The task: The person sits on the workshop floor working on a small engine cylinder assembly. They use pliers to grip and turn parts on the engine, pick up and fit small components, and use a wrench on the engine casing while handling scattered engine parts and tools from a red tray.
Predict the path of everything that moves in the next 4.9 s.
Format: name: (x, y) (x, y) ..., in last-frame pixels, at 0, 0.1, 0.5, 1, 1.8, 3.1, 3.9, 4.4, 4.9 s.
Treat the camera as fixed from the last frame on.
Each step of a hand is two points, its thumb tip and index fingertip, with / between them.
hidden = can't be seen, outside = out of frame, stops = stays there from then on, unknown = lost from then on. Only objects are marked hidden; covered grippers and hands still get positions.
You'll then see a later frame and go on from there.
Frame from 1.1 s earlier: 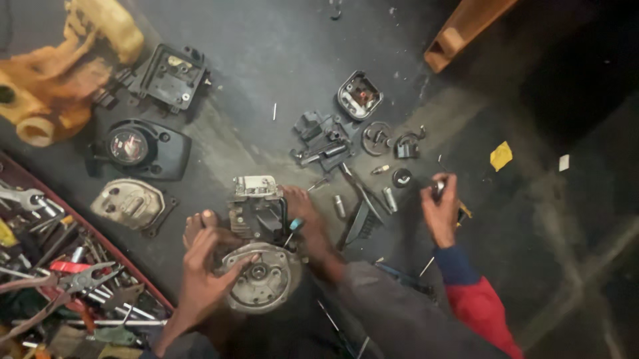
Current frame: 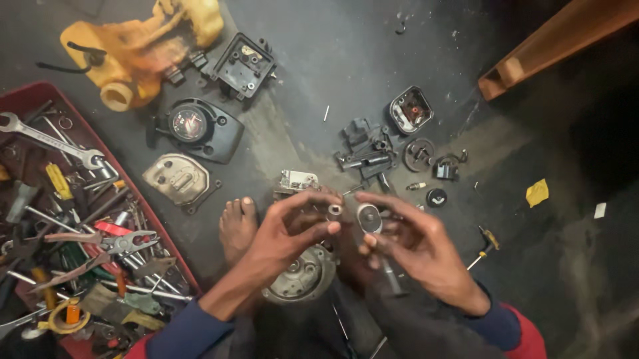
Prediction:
chrome ratchet wrench: (379, 244) (377, 220) (371, 214) (364, 221) (357, 266) (320, 302) (314, 314) (336, 283) (336, 281)
small steel socket: (334, 211) (331, 210) (341, 217) (340, 225) hidden hidden hidden hidden hidden
left hand: (332, 228)/(338, 204) (328, 225)/(335, 202) (337, 235)/(337, 211) (336, 239)/(340, 220) (321, 270)/(324, 244) (280, 295)/(291, 279) (280, 300)/(292, 284) stops
right hand: (368, 239)/(356, 194) (370, 229)/(369, 188) (368, 225)/(365, 199) (365, 228)/(363, 208) (368, 288)/(346, 252) (314, 301)/(315, 282) (307, 308)/(308, 296) (370, 308)/(358, 278) (353, 300)/(355, 290)

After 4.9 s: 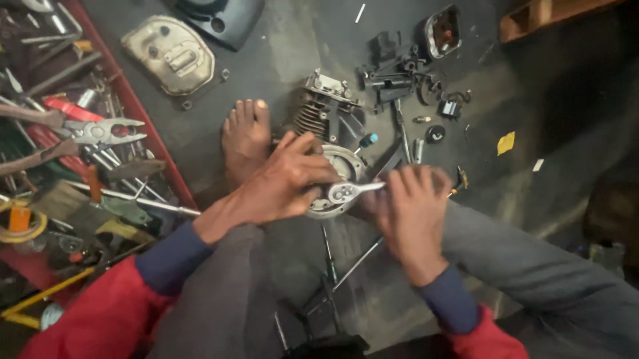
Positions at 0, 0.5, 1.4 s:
right hand: (382, 205)/(387, 196) (381, 196)/(388, 175) (382, 191)/(389, 174)

